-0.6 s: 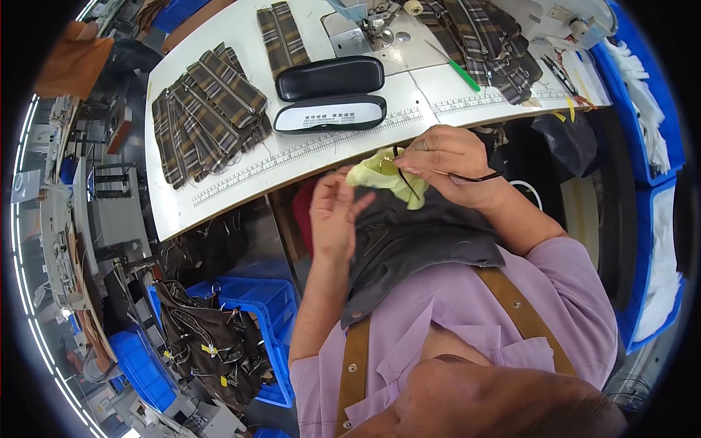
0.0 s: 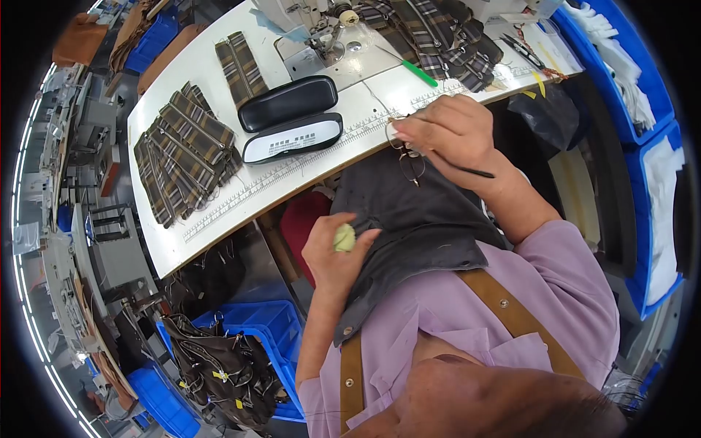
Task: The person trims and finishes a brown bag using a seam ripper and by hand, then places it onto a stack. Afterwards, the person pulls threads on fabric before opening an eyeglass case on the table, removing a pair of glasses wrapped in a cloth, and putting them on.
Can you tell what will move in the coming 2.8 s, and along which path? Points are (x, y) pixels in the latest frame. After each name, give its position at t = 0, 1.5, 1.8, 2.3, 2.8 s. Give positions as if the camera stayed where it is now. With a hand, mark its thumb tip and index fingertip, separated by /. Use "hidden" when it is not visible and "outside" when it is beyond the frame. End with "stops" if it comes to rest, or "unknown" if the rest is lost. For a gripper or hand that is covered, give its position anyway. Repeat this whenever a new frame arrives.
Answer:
gold-rimmed eyeglasses: (407, 151) (385, 317) (392, 375) (393, 394) (410, 403)
pale yellow cleaning cloth: (344, 238) (324, 309) (312, 331) (286, 334) (290, 295)
left hand: (369, 225)/(350, 219) outside outside outside (200, 362)/(224, 270)
right hand: (406, 134)/(404, 127) (553, 345)/(549, 326) (573, 351)/(587, 350) (585, 343)/(609, 346) (486, 251)/(465, 152)

